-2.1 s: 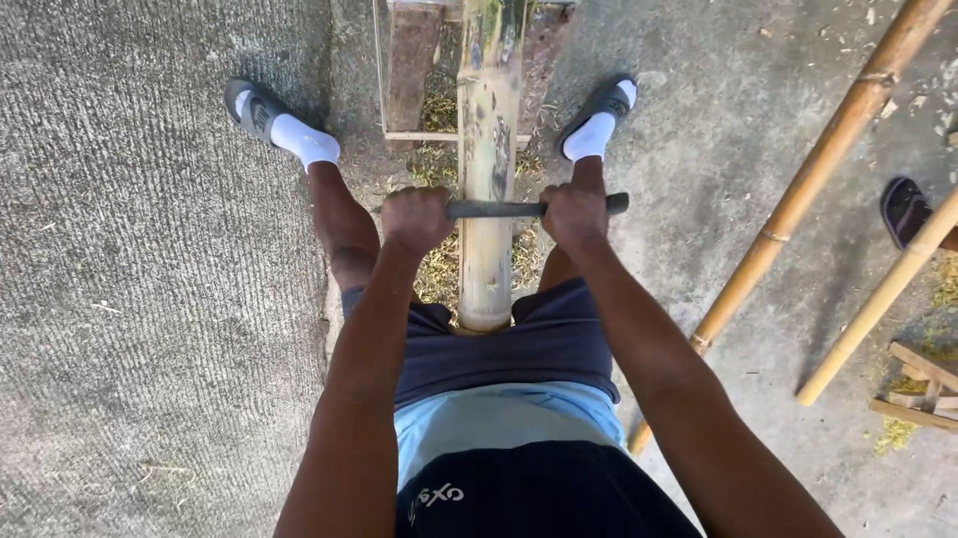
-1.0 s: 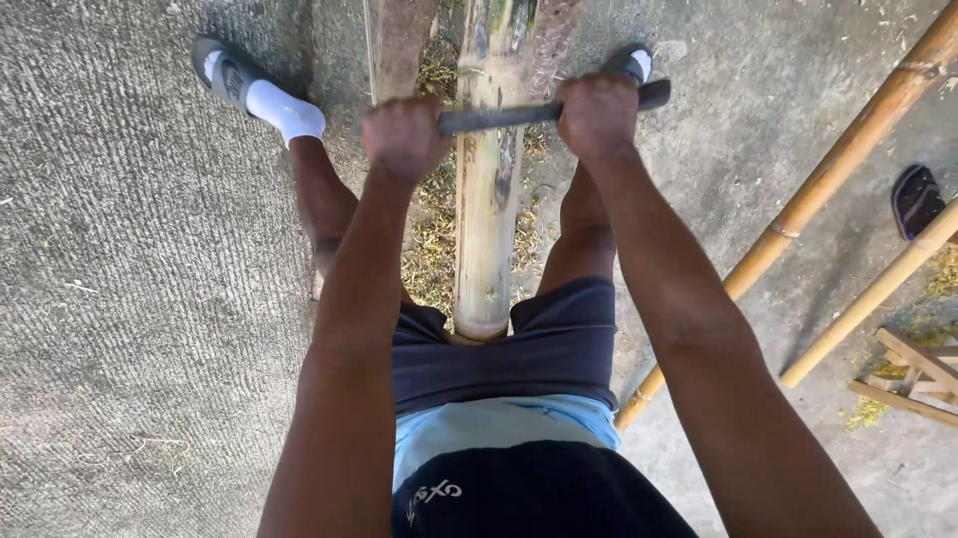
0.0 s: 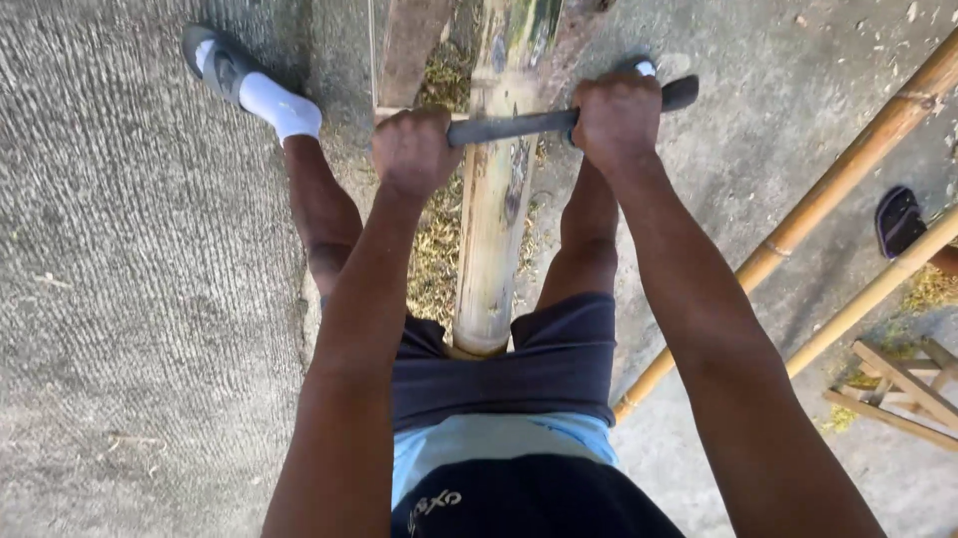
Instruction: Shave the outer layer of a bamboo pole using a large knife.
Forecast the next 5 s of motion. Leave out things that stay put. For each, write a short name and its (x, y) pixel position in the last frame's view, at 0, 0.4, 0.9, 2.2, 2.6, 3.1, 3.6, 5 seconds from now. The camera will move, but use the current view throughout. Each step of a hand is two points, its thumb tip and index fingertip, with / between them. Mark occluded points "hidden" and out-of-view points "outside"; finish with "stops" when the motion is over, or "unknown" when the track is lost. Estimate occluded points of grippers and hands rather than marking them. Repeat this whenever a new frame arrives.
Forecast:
large dark-bladed knife: (531, 124) (528, 124) (557, 57) (509, 102) (525, 84) (522, 91) (520, 109) (533, 97)
thick partly shaved green bamboo pole: (497, 167) (497, 167) (517, 136) (516, 132) (518, 132) (518, 130) (521, 128) (519, 140)
left hand: (463, 115)/(444, 122) (443, 120)/(436, 129) (528, 154)/(468, 113) (553, 143)/(477, 124) (556, 141)/(482, 124) (561, 141)/(478, 128) (529, 128)/(483, 120) (532, 131)/(486, 124)
right hand: (589, 107)/(583, 103) (579, 124)/(584, 119) (568, 97)/(587, 102) (540, 130)/(563, 136) (551, 128)/(571, 138) (558, 132)/(573, 148) (559, 143)/(564, 157) (564, 132)/(567, 150)

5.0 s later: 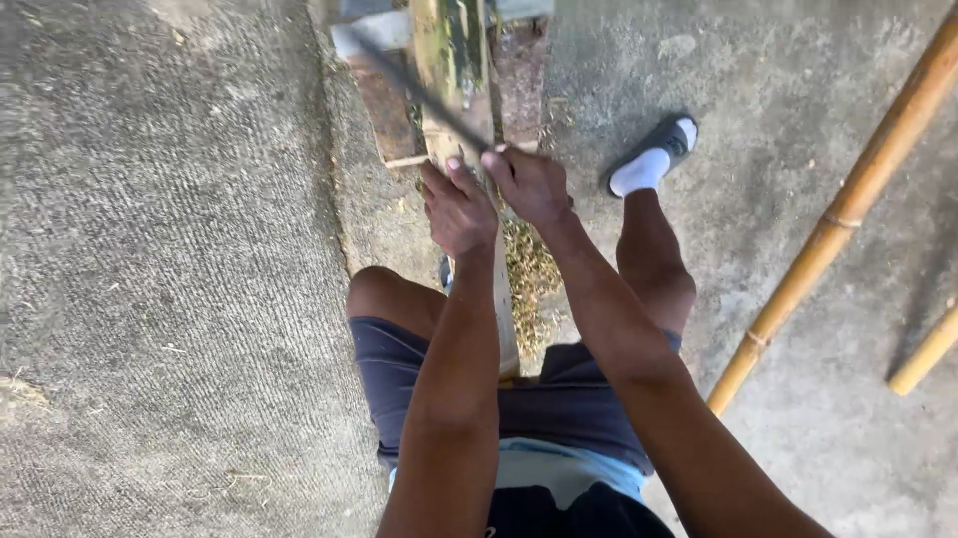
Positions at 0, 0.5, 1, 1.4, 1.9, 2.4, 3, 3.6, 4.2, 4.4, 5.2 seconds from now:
large dark-bladed knife: (454, 123) (448, 133) (466, 102) (446, 140) (451, 133) (449, 142) (443, 107) (453, 109) (457, 135) (468, 90) (461, 102)
left hand: (451, 154)/(421, 155) (465, 157)/(416, 160) (456, 153)/(420, 158) (453, 159)/(418, 160) (457, 162)/(424, 161) (453, 164)/(420, 159) (452, 159)/(423, 161) (478, 153)/(422, 162) (496, 159)/(421, 163) stops
right hand: (488, 148)/(503, 162) (495, 164)/(507, 181) (500, 156)/(506, 173) (483, 165)/(511, 168) (485, 157)/(514, 159) (485, 163)/(515, 163) (480, 133)/(514, 138) (480, 131)/(519, 131) (476, 147)/(524, 139) (480, 124)/(528, 132) (483, 116)/(519, 131)

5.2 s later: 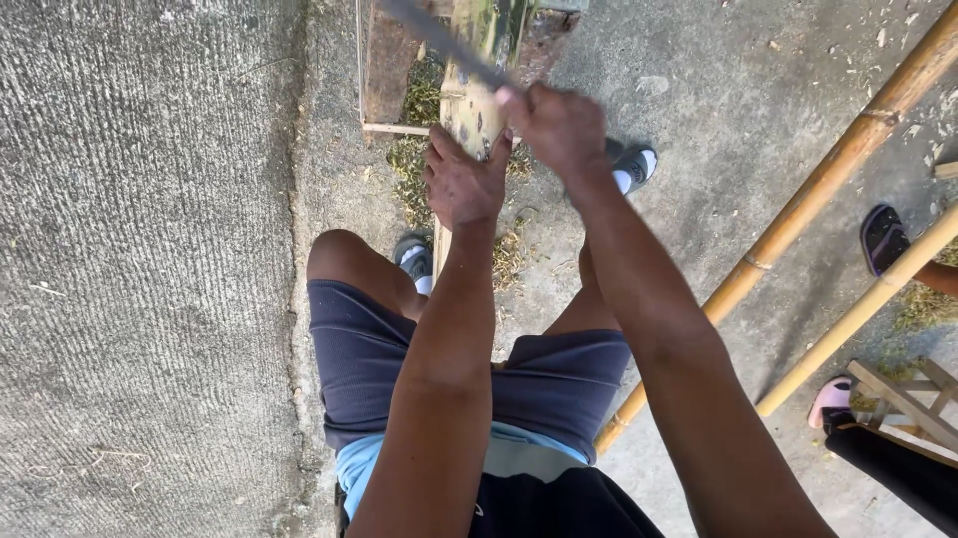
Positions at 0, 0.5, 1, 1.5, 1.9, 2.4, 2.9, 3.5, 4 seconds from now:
large dark-bladed knife: (486, 75) (451, 93) (457, 90) (458, 81) (460, 85) (452, 71) (448, 54) (464, 96) (491, 159)
thick partly shaved green bamboo pole: (472, 134) (464, 136) (468, 132) (468, 119) (466, 117) (459, 107) (461, 99) (463, 131) (471, 147)
left hand: (510, 136)/(427, 128) (490, 131)/(428, 129) (489, 131)/(430, 129) (490, 125)/(438, 130) (490, 127)/(431, 125) (484, 124)/(421, 120) (478, 154)/(445, 148) (485, 170)/(438, 160) (495, 230)/(427, 187)
right hand: (507, 94)/(533, 119) (469, 122)/(503, 129) (473, 120)/(509, 130) (473, 116)/(511, 125) (473, 116)/(510, 125) (470, 106)/(506, 118) (474, 108)/(499, 126) (477, 137)/(498, 154) (503, 185)/(539, 178)

